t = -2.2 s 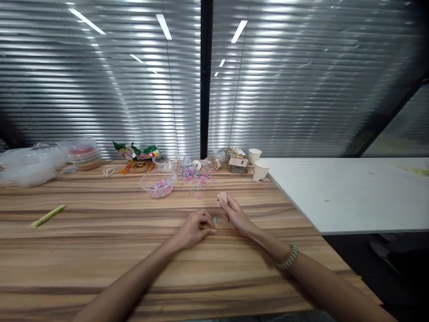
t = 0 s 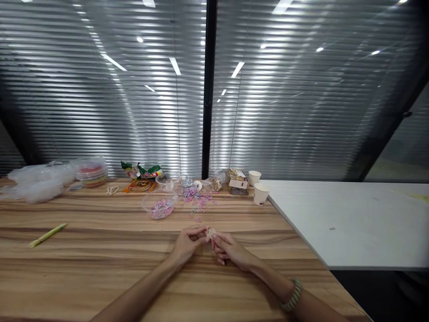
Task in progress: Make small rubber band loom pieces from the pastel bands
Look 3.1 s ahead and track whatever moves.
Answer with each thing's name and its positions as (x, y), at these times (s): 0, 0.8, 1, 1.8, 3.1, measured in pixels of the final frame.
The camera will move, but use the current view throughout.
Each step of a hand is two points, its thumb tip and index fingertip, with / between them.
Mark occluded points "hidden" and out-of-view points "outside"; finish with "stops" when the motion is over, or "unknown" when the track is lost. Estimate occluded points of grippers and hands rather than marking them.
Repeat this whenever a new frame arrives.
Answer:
left hand: (209, 239)/(210, 228) (207, 238)/(208, 241) (207, 238)/(207, 239) (211, 234)/(215, 240) (211, 231)/(212, 236)
right hand: (213, 236)/(214, 247) (210, 244)/(206, 248) (210, 243)/(203, 244) (215, 232)/(211, 238) (218, 238)/(214, 235)

